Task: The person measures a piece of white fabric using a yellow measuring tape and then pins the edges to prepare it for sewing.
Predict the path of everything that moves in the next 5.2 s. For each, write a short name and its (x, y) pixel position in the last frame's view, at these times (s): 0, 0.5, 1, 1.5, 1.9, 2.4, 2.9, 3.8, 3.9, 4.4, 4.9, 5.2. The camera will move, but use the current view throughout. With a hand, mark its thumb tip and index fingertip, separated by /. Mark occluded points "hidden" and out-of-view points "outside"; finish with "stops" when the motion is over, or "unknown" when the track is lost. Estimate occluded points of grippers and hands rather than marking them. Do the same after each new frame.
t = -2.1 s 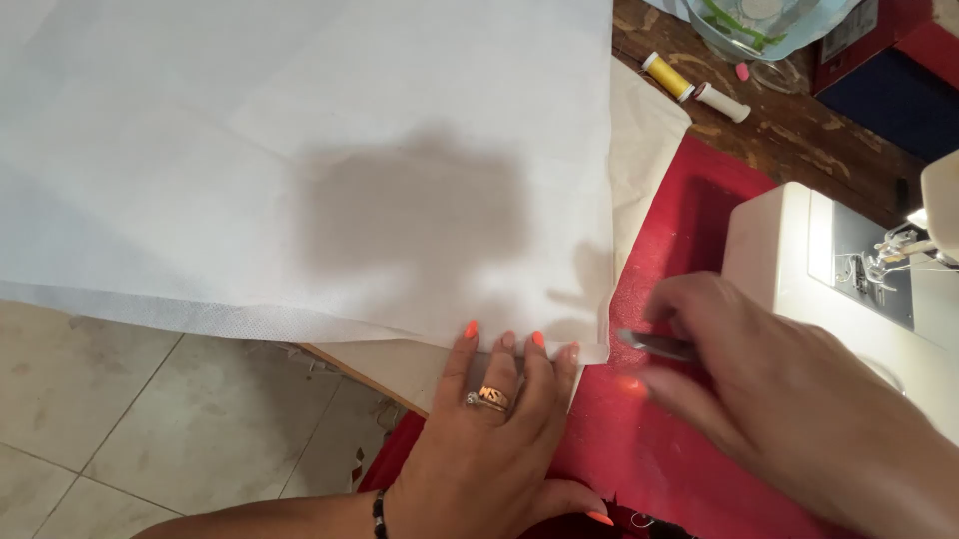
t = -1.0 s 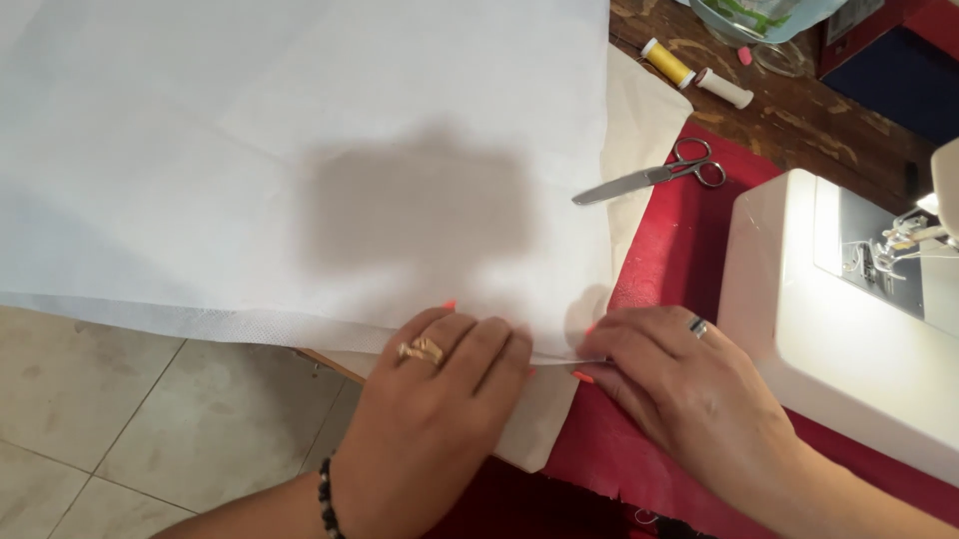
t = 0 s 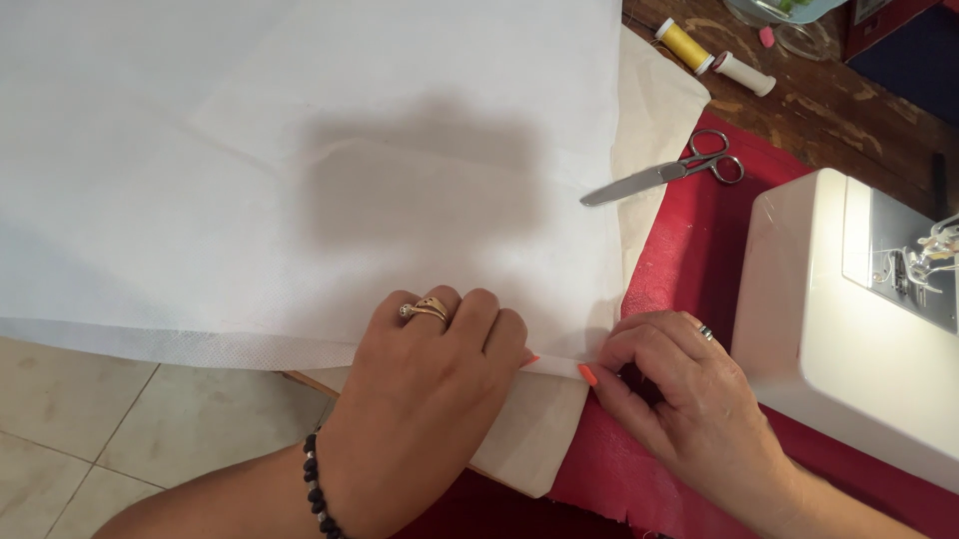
white fabric: (307, 165) (302, 161) (239, 143) (239, 149) (265, 150) (247, 146) (236, 140) (286, 154) (299, 155) (325, 175) (338, 175) (346, 172)
left hand: (522, 339)/(483, 363) (603, 473)/(590, 396) (536, 535)/(466, 365) (262, 363)/(280, 341) (226, 348)/(221, 334) (292, 354)/(273, 364) (324, 330)/(301, 348) outside/(586, 377) outside/(588, 378) (636, 522)/(592, 382) (638, 523)/(597, 369) (639, 530)/(599, 378)
right hand: (597, 368)/(611, 366) (589, 368)/(609, 367) (597, 372)/(608, 362) (623, 331)/(649, 347) (632, 344)/(645, 326) (629, 347)/(642, 327) (618, 344)/(636, 339) (634, 351)/(636, 365) (633, 351)/(651, 370) (668, 427)/(624, 382) stops

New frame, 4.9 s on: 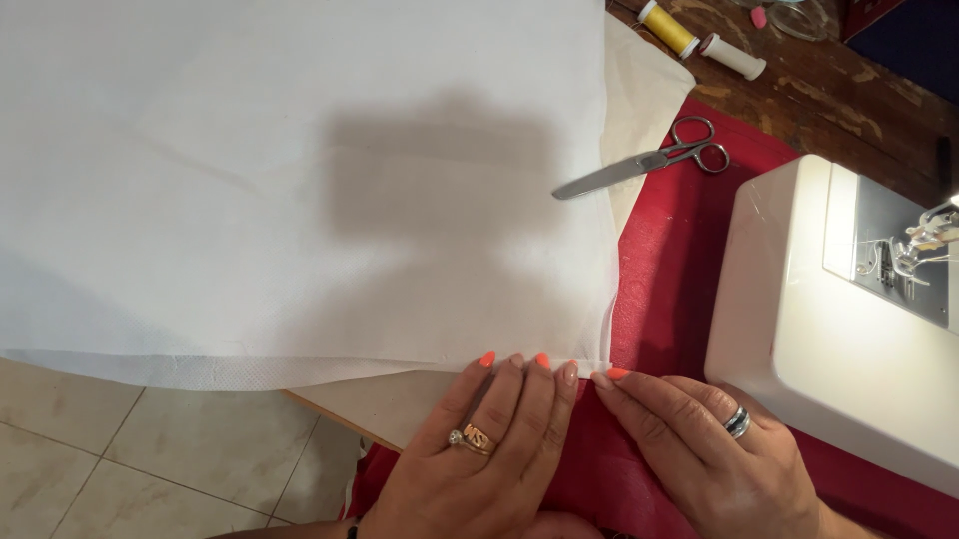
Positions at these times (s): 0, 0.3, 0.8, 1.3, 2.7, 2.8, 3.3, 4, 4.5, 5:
white fabric: (300, 172) (308, 168) (314, 171) (323, 174) (245, 153) (248, 156) (286, 155) (302, 161) stops
left hand: (608, 528)/(571, 369) (609, 536)/(573, 378) (600, 532)/(578, 380) (557, 457)/(573, 389) (436, 338)/(422, 371) (407, 356)/(455, 350) (544, 384)/(499, 399) (506, 384)/(520, 385) (488, 357)/(517, 368) (515, 366)/(522, 374)
right hand: (647, 422)/(604, 380) (648, 423)/(606, 376) (652, 430)/(609, 392) (656, 430)/(610, 392) (673, 403)/(605, 358) (658, 405)/(606, 364) (585, 373)/(605, 359) (640, 418)/(602, 373) (606, 378)/(605, 360) (622, 400)/(574, 370)

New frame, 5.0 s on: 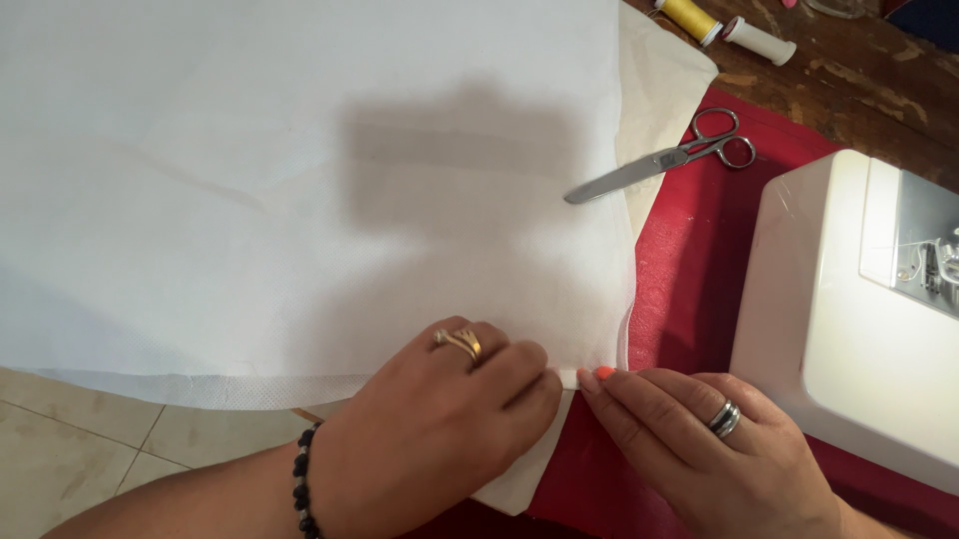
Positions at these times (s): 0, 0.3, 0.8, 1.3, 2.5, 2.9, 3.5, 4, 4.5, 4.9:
white fabric: (307, 180) (272, 165) (195, 168) (197, 172) (209, 179) (211, 174) (235, 197) (250, 208) (261, 213) (210, 217)
left hand: (526, 379)/(534, 386) (428, 375)/(451, 384) (377, 371)/(371, 392) (324, 361)/(286, 390) (433, 522)/(353, 376) outside/(379, 389) outside/(518, 388) (519, 483)/(541, 391) (525, 481)/(535, 390) outside/(536, 388)
right hand: (638, 413)/(588, 381) (650, 421)/(592, 370) (461, 395)/(468, 349) (479, 372)/(495, 370) (564, 387)/(457, 365) (596, 378)/(488, 365) (632, 398)/(578, 378) (619, 404)/(564, 386) (676, 431)/(615, 384) (641, 461)/(583, 413)

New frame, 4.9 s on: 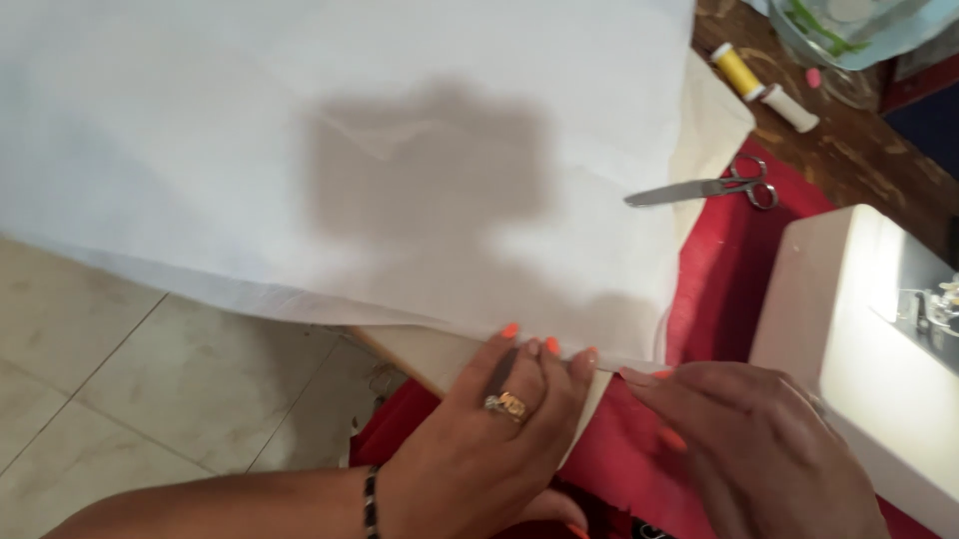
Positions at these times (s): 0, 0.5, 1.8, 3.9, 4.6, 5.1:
white fabric: (337, 135) (88, 40) (243, 63) (382, 153) stops
left hand: (604, 519)/(591, 355) (403, 336)/(425, 314) (380, 290)/(337, 294) outside (66, 413)/(123, 380) unknown
right hand: (679, 432)/(639, 379) (503, 305)/(489, 283) (519, 350)/(441, 327) unknown

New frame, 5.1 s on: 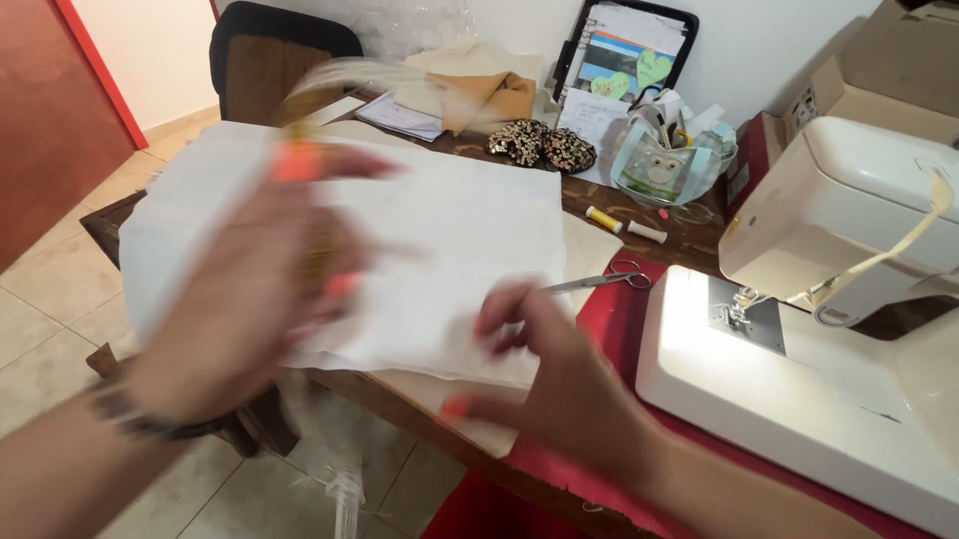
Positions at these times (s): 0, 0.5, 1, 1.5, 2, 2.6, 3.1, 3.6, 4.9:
yellow and white measuring tape: (312, 262) (491, 258) (442, 295) (442, 294) (431, 298) (435, 313) (465, 318) (464, 348) (476, 323)
left hand: (335, 178)/(391, 175) (507, 136)/(503, 175) (473, 216)/(459, 221) (483, 208)/(481, 196) (465, 186)/(462, 183) (487, 218)/(485, 203) (487, 219)/(475, 220) (474, 264)/(469, 267) (472, 485)/(485, 453)
right hand: (446, 407)/(487, 338) (496, 321)/(471, 304) (488, 223)/(492, 204) (501, 202)/(514, 189) (506, 210)/(514, 207) (510, 210)/(494, 194) (512, 211)/(497, 189) (501, 211)/(481, 193) (475, 232)/(490, 211)

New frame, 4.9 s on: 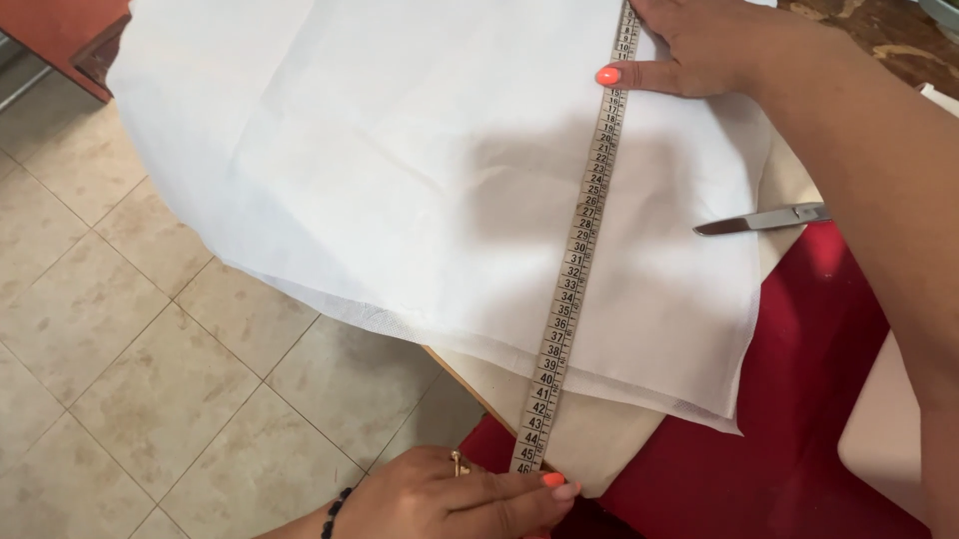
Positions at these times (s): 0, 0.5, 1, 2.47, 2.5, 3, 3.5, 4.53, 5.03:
yellow and white measuring tape: (580, 255) (578, 259) (578, 258) (586, 256) (588, 257) (551, 249) (569, 259) (581, 261) (588, 233)
left hand: (537, 521)/(562, 491) (518, 527)/(564, 506) (512, 475)/(569, 443) (571, 390)/(587, 388) (571, 396)/(587, 386) (534, 341)/(572, 340) (553, 383)/(568, 357) (554, 434)/(560, 424) (544, 431)/(561, 420)
right hand: (603, 76)/(636, 29) (604, 79)/(665, 57) (601, 81)/(677, 63) (602, 81)/(672, 70) (602, 81)/(672, 71) (601, 81)/(674, 71) (599, 82)/(677, 80) (606, 78)/(665, 54) (604, 82)/outside

